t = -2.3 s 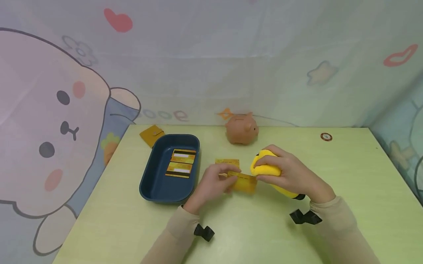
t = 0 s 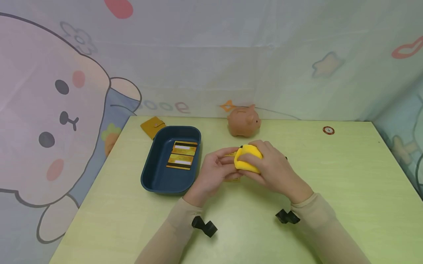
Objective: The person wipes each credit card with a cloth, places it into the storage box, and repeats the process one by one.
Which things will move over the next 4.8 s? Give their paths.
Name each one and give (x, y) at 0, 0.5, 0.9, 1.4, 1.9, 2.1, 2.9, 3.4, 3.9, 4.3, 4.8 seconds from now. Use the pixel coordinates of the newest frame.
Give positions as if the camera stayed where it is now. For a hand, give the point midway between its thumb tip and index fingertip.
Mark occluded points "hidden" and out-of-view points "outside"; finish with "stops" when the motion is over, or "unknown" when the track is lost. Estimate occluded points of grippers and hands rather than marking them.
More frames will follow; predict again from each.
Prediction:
yellow cloth: (248, 158) (254, 154) (258, 152) (267, 148) (274, 144) (273, 144) (262, 151) (255, 155) (250, 159) stops
gold credit card: hidden (237, 159) (240, 156) (235, 151) (239, 153) (243, 154) (245, 156) (238, 158) stops
left hand: (238, 155) (233, 152) (230, 149) (224, 147) (228, 153) (230, 155) (236, 154) stops
right hand: (237, 163) (243, 160) (246, 159) (254, 154) (259, 149) (258, 150) (249, 157) (243, 161) (237, 165) (237, 165) (242, 163)

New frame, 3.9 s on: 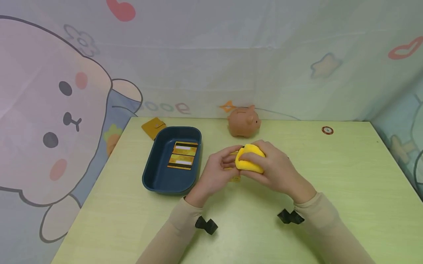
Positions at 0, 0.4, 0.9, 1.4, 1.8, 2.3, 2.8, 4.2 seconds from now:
yellow cloth: (249, 158) (249, 159) (252, 157) (258, 154) (262, 152) (263, 151) (265, 150) (261, 152)
gold credit card: (239, 157) (239, 157) (239, 156) (243, 158) (244, 156) (234, 154) (194, 138) (180, 161)
left hand: (240, 156) (240, 156) (238, 156) (236, 153) (233, 151) (223, 147) (185, 135) (174, 157)
right hand: (237, 164) (237, 164) (242, 162) (245, 159) (248, 158) (250, 156) (252, 155) (248, 157)

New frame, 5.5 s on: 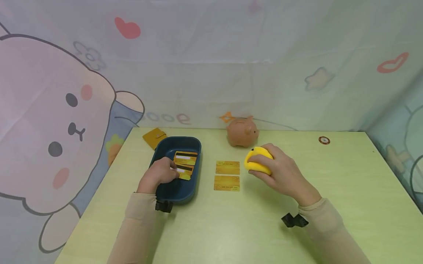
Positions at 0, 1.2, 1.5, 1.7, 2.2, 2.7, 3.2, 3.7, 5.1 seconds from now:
gold credit card: (227, 183) (227, 183) (227, 183) (227, 183) (232, 183) (230, 183) (232, 189) (235, 190) (238, 172)
left hand: (178, 170) (219, 163) (231, 173) (233, 176) (231, 180) (225, 181) (229, 183) (231, 187) (231, 168)

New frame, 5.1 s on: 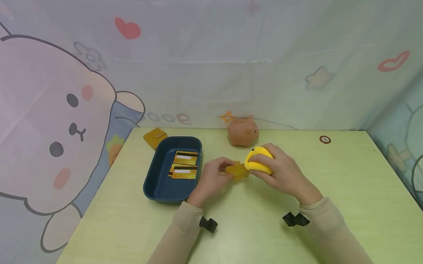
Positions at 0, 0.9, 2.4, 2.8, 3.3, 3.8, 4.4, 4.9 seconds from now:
yellow cloth: (259, 161) (253, 163) (253, 164) (260, 160) (265, 159) (270, 155) (269, 155) (259, 160)
gold credit card: (238, 172) (234, 167) (238, 165) (243, 163) (242, 161) (241, 162) (244, 160) (244, 165)
left hand: (232, 167) (233, 162) (240, 164) (237, 161) (233, 158) (231, 159) (234, 162) (241, 165)
right hand: (247, 166) (242, 168) (243, 171) (248, 167) (254, 166) (257, 162) (254, 162) (248, 167)

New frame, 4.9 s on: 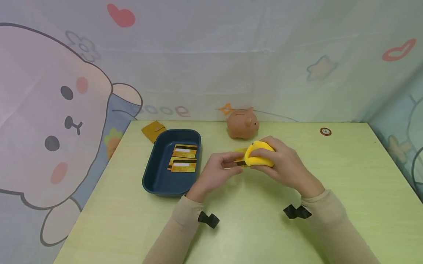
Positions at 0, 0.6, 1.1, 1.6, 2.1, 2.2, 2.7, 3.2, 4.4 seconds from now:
gold credit card: (243, 158) (239, 161) (242, 156) (239, 155) (222, 152) (217, 150) (190, 149) (174, 166) (176, 180)
left hand: (240, 159) (241, 157) (235, 152) (228, 150) (213, 146) (208, 146) (182, 146) (169, 159) (171, 175)

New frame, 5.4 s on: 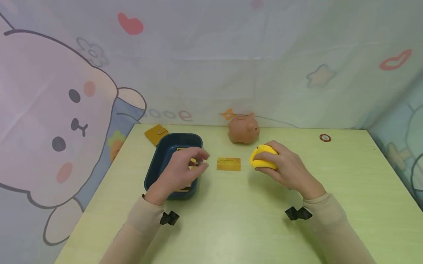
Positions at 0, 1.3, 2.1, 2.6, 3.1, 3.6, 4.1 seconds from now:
gold credit card: (229, 164) (231, 165) (233, 169) (232, 168) (237, 162) (244, 164) (243, 165)
left hand: (208, 161) (226, 160) (227, 164) (226, 166) (229, 158) (235, 157) (242, 160)

